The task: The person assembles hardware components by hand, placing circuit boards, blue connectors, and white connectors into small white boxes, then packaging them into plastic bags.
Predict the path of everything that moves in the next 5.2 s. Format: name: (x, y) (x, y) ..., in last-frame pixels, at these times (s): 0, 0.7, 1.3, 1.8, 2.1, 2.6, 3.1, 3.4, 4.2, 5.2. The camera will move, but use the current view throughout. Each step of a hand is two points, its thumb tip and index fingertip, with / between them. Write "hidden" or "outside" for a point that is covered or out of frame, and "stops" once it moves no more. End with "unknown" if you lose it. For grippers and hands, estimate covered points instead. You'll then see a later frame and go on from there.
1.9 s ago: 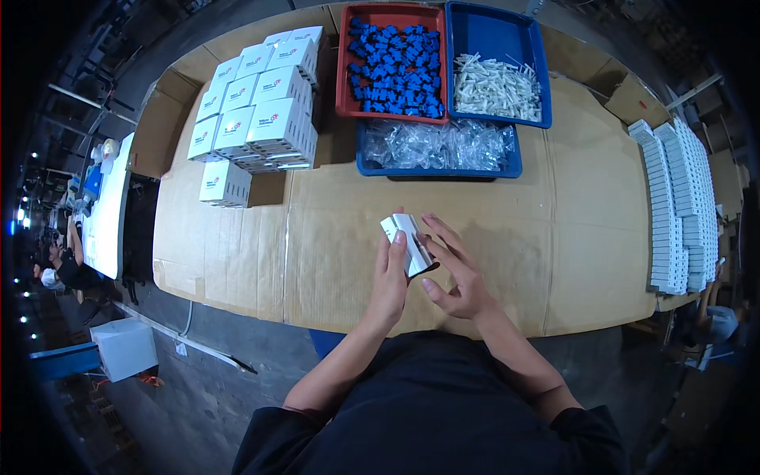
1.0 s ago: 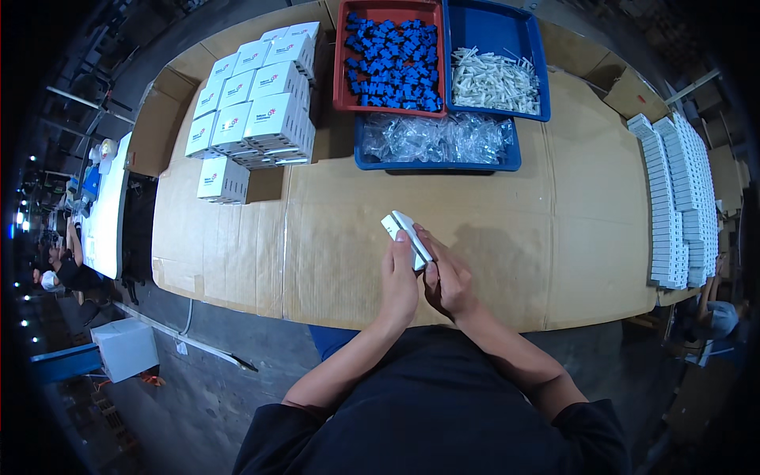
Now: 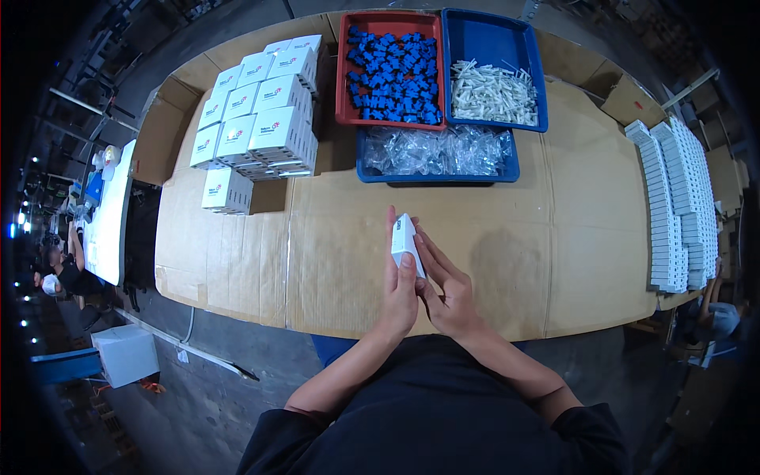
white square box cover: (407, 245) (418, 256) (411, 263) (409, 272) (409, 258) (434, 266) (440, 248) (417, 252) (419, 258) (395, 255)
white square box base with internal fittings: (398, 245) (405, 260) (404, 265) (401, 274) (400, 260) (414, 264) (428, 249) (400, 253) (407, 261) (382, 256)
left hand: (398, 253)/(392, 214) (403, 276)/(398, 229) (422, 288)/(395, 224) (397, 297)/(400, 242) (414, 288)/(387, 228) (400, 258)/(424, 237) (427, 272)/(425, 242) (421, 263)/(390, 223) (409, 264)/(410, 245) (373, 263)/(382, 223)
right hand: (411, 282)/(416, 237) (422, 289)/(425, 250) (416, 264)/(412, 241) (418, 278)/(409, 248) (420, 262)/(408, 239) (421, 308)/(429, 232) (457, 284)/(441, 220) (446, 265)/(430, 222) (434, 280)/(427, 251) (406, 286)/(408, 256)

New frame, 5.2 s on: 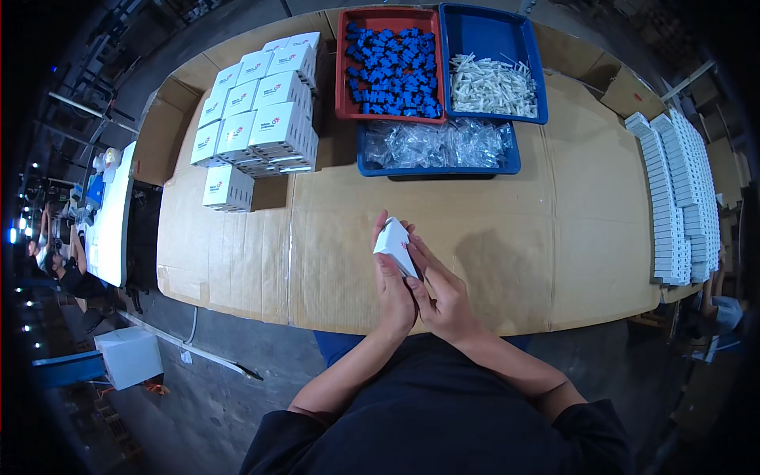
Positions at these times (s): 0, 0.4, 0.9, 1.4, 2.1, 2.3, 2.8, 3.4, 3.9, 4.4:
white square box cover: (398, 247) (404, 254) (410, 253) (404, 264) (413, 254) (431, 267) (440, 251) (406, 247) (401, 248) (416, 249)
white square box base with internal fittings: (385, 248) (391, 257) (403, 255) (397, 266) (394, 254) (411, 266) (427, 247) (389, 244) (382, 246) (405, 256)
left hand: (375, 255)/(384, 216) (377, 266)/(388, 222) (419, 280)/(387, 218) (391, 287)/(395, 234) (376, 245)/(396, 221) (400, 250)/(427, 238) (430, 268)/(409, 225) (389, 244)/(392, 222) (382, 245)/(383, 220) (394, 242)/(399, 212)
right hand: (409, 279)/(411, 248) (414, 284)/(414, 252) (411, 256)/(408, 240) (408, 272)/(406, 245) (414, 300)/(417, 238) (423, 301)/(430, 243) (468, 268)/(439, 217) (420, 276)/(419, 247) (420, 272)/(417, 245) (422, 269)/(425, 235)

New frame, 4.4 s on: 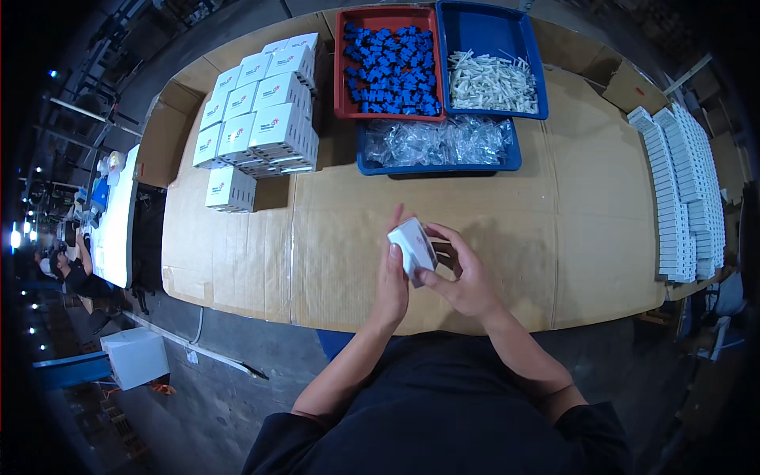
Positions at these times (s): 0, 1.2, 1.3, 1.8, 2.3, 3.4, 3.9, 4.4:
white square box cover: (414, 247) (408, 245) (405, 246) (416, 265) (423, 261) (425, 272) (451, 233) (462, 271)
white square box base with internal fittings: (404, 254) (402, 263) (399, 261) (408, 269) (416, 263) (412, 271) (420, 269) (407, 260)
left hand: (391, 240)/(398, 211) (384, 255)/(399, 219) (384, 259)/(392, 219) (411, 294)/(397, 217) (438, 289)/(409, 223) (389, 241)/(435, 239) (384, 243)/(427, 241) (388, 274)/(385, 249)
right hand: (420, 268)/(424, 233) (421, 282)/(422, 250) (418, 284)/(418, 250) (444, 247)/(412, 260) (427, 255)/(423, 236) (419, 300)/(417, 241) (455, 267)/(455, 208) (463, 296)/(466, 284)

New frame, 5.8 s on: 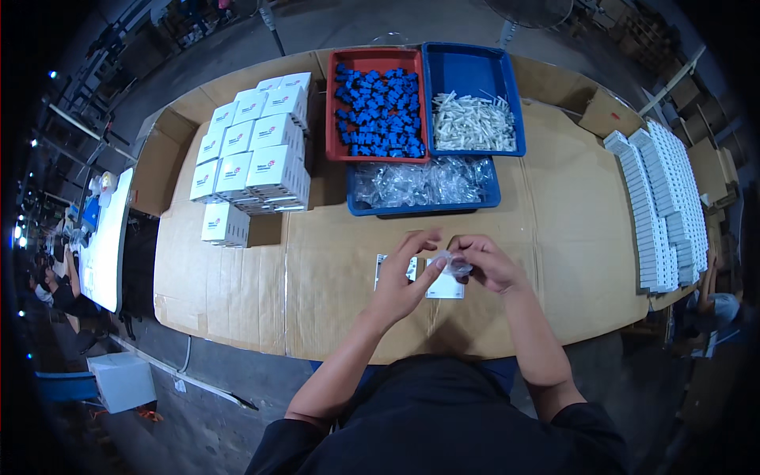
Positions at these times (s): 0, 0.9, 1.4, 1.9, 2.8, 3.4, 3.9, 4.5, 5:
small clear plastic bag: (454, 265) (410, 265) (408, 252) (424, 247) (413, 248) (406, 248) (407, 263) (413, 273) (414, 273)
left hand: (437, 258)/(439, 235) (390, 257)/(399, 256) (384, 257)/(391, 259) (403, 259)/(408, 258) (407, 268)/(407, 260) (408, 273)/(404, 273) (391, 256)/(403, 252) (418, 289)/(414, 253) (422, 286)/(413, 258)
right hand: (456, 253)/(451, 256) (425, 257)/(416, 261) (424, 246)/(413, 259) (439, 236)/(429, 245) (417, 257)/(414, 255) (421, 256)/(420, 250) (422, 262)/(420, 250) (424, 268)/(425, 261) (421, 273)/(411, 255)

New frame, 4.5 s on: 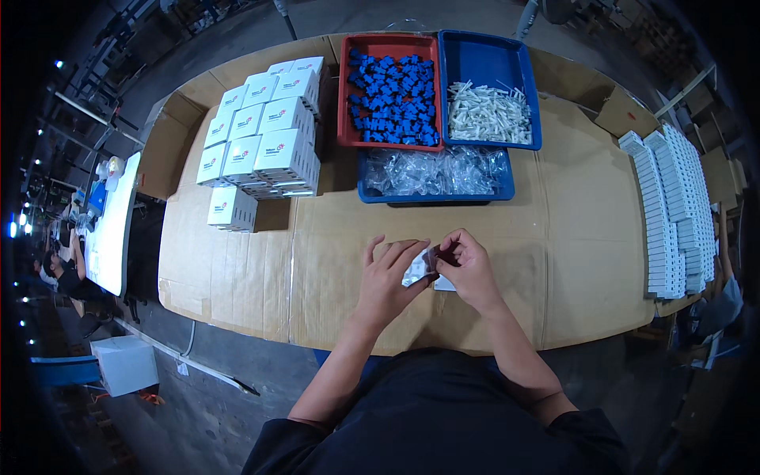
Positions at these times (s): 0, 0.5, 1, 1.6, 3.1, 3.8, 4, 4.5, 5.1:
small clear plastic bag: (424, 262) (425, 262) (425, 270) (417, 302) (426, 268) (422, 283) (425, 283) (424, 280) (420, 297)
small screw: hidden hidden hidden (521, 119) (454, 219) (419, 270) (424, 280) hidden hidden
left hand: (428, 279)/(427, 242) (432, 276)/(425, 247) (421, 266)/(434, 269) (408, 280)/(432, 290) (405, 245)/(437, 248) (410, 258)/(436, 258) (416, 257)/(436, 263) (403, 257)/(435, 262) (405, 275)/(436, 282)
right hand: (435, 257)/(437, 250) (432, 263)/(422, 244) (441, 248)/(421, 242) (516, 118)/(514, 113) (458, 216)/(456, 211) (420, 264)/(412, 262) (419, 271)/(411, 270) (440, 217)/(430, 225) (527, 94)/(524, 88)

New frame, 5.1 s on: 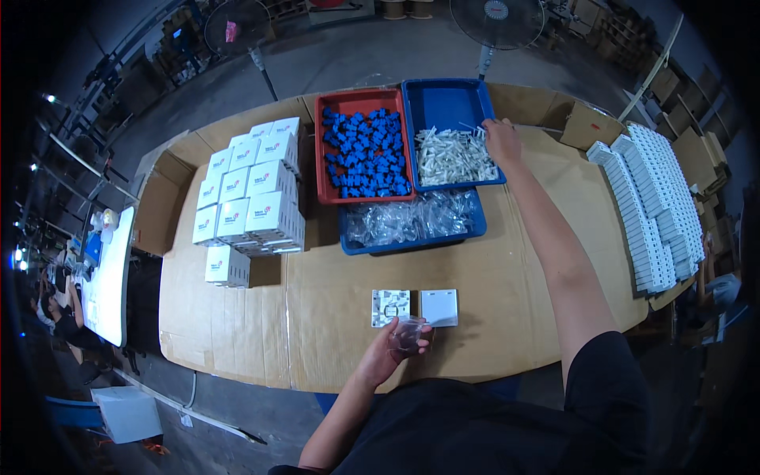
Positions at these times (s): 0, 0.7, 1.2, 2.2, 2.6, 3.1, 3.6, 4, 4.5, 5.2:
small white plastic connector: (482, 129) (499, 125) (434, 290) (407, 318) (408, 329) (412, 338) (402, 344) (405, 345) (405, 342) (404, 338)
small white plastic connector: hidden hidden hidden hidden hidden hidden hidden hidden (467, 139) (483, 107)
left hand: (392, 318)/(422, 321) (394, 316)/(422, 320) (385, 306)/(416, 306) (395, 311)/(420, 316) (395, 312)/(418, 317) (399, 311)/(419, 314) (381, 312)/(413, 314) (390, 314)/(419, 319) (391, 312)/(420, 317) (388, 307)/(418, 312)
right hand: (489, 130)/(485, 125) (504, 133)/(499, 124) (437, 286)/(434, 283) (414, 319)/(407, 327) (402, 324)/(398, 328) (403, 317)/(395, 317) (431, 241)/(428, 241) (478, 140)/(476, 136) (472, 140)/(469, 138) (489, 110)/(482, 100)

